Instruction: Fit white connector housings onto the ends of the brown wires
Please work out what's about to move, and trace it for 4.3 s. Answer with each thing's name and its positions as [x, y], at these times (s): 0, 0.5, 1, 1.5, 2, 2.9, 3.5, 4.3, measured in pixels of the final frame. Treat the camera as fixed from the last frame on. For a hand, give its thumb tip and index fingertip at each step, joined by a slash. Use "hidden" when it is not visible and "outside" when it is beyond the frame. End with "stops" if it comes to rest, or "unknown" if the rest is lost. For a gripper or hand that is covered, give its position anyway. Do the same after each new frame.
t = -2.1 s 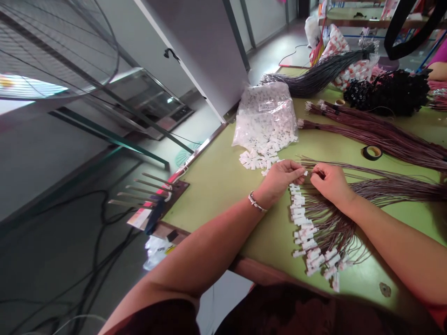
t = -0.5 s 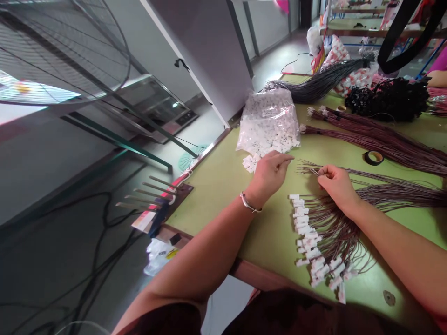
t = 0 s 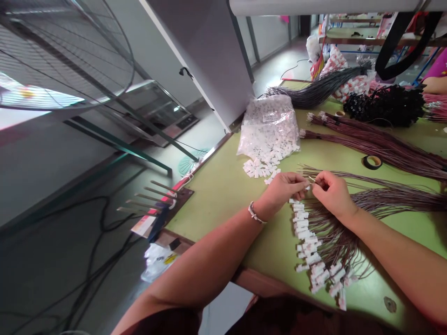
white connector housing: [307, 188] [301, 182] [306, 184] [308, 184] [310, 191] [294, 203] stops
white connector housing: hidden hidden hidden hidden hidden hidden [283, 178] [301, 178]
left hand: [311, 185]/[308, 188] [302, 182]/[303, 177] [308, 185]/[305, 183] [310, 184]/[307, 183] [314, 198]/[313, 198] [288, 183]/[288, 180] [285, 170]/[288, 171] [300, 182]/[300, 174]

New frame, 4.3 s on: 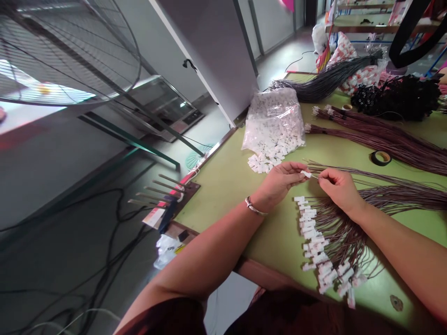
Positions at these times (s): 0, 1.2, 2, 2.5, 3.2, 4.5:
white connector housing: [306, 174] [312, 184] [310, 179] [308, 183] [297, 172] [306, 176]
left hand: [306, 177]/[306, 169] [310, 186]/[312, 182] [302, 181]/[310, 182] [307, 182]/[312, 183] [297, 169]/[297, 167] [310, 178]/[307, 175]
right hand: [320, 181]/[320, 186] [319, 186]/[318, 191] [328, 167]/[323, 168] [319, 172]/[319, 174] [314, 173]/[312, 174] [318, 178]/[313, 182]

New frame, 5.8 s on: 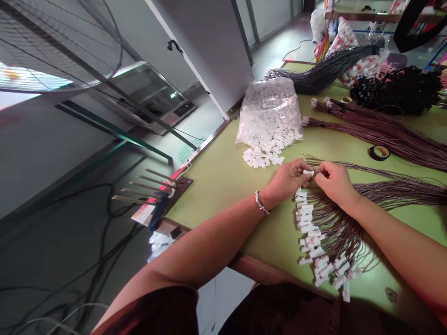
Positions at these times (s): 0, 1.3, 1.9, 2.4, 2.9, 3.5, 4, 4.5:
white connector housing: [308, 173] [309, 173] [292, 164] [303, 169] [307, 172] [305, 171] [309, 175] [304, 203]
left hand: [312, 176]/[310, 173] [314, 174]/[310, 172] [305, 170]/[299, 167] [305, 163]/[301, 169] [309, 172]/[303, 173] [308, 173]/[309, 168] [313, 177]/[311, 176] [306, 200]/[305, 203]
right hand: [317, 176]/[319, 179] [319, 174]/[319, 179] [323, 172]/[324, 175] [321, 173]/[321, 178] [320, 175]/[320, 180] [319, 175]/[319, 178] [318, 177]/[318, 181] [316, 166]/[317, 160]

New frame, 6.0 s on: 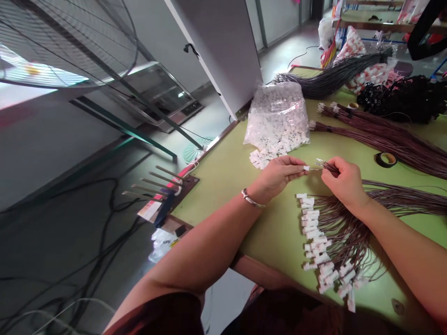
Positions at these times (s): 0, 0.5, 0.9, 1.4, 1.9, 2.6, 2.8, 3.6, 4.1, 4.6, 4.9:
white connector housing: [306, 168] [312, 173] [313, 172] [313, 176] [309, 179] [313, 177] [316, 177] [301, 196] stops
left hand: [304, 169]/[302, 166] [312, 174]/[308, 170] [313, 173]/[315, 167] [315, 180]/[316, 181] [314, 177]/[314, 181] [315, 180]/[313, 181] [317, 180]/[315, 181] [291, 163]/[294, 166] [306, 173]/[302, 168] [309, 175]/[303, 174] [314, 176]/[309, 176]
right hand: [324, 171]/[326, 174] [323, 176]/[322, 176] [322, 174]/[321, 177] [323, 180]/[321, 180] [321, 179]/[318, 179] [322, 180]/[320, 180] [320, 179]/[319, 180] [321, 171]/[321, 175] [324, 172]/[325, 178] stops

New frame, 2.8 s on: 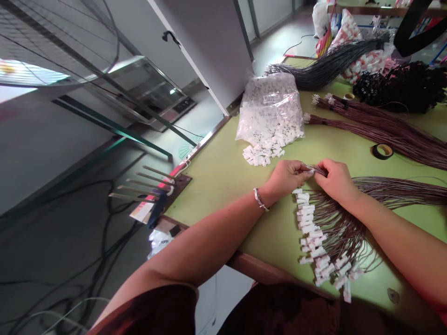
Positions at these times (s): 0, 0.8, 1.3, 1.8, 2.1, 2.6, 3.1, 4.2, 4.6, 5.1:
white connector housing: [310, 172] [295, 192] [295, 192] [295, 192] [295, 192] [295, 192] [295, 192] hidden hidden hidden
white connector housing: hidden hidden [300, 166] [303, 166] [307, 166] [308, 167] [305, 172] [309, 171] stops
left hand: [312, 174]/[310, 176] [285, 158]/[289, 161] [299, 168]/[295, 163] [303, 170]/[297, 169] [308, 171]/[303, 171] [308, 167]/[308, 166] [307, 169]/[303, 170] [311, 167]/[306, 170] [316, 168]/[308, 170] [315, 170]/[309, 171]

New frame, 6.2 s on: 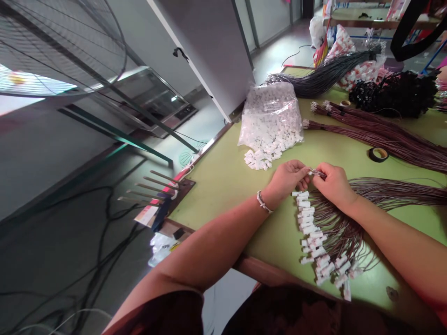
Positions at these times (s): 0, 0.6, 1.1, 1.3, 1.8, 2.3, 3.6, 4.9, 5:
left hand: [311, 167]/[306, 172] [305, 164]/[301, 167] [310, 174]/[306, 173] [312, 177]/[310, 176] [313, 174]/[309, 174] [313, 172]/[309, 173] [314, 173]/[311, 174] [309, 173]/[313, 174] [307, 173]/[313, 175]

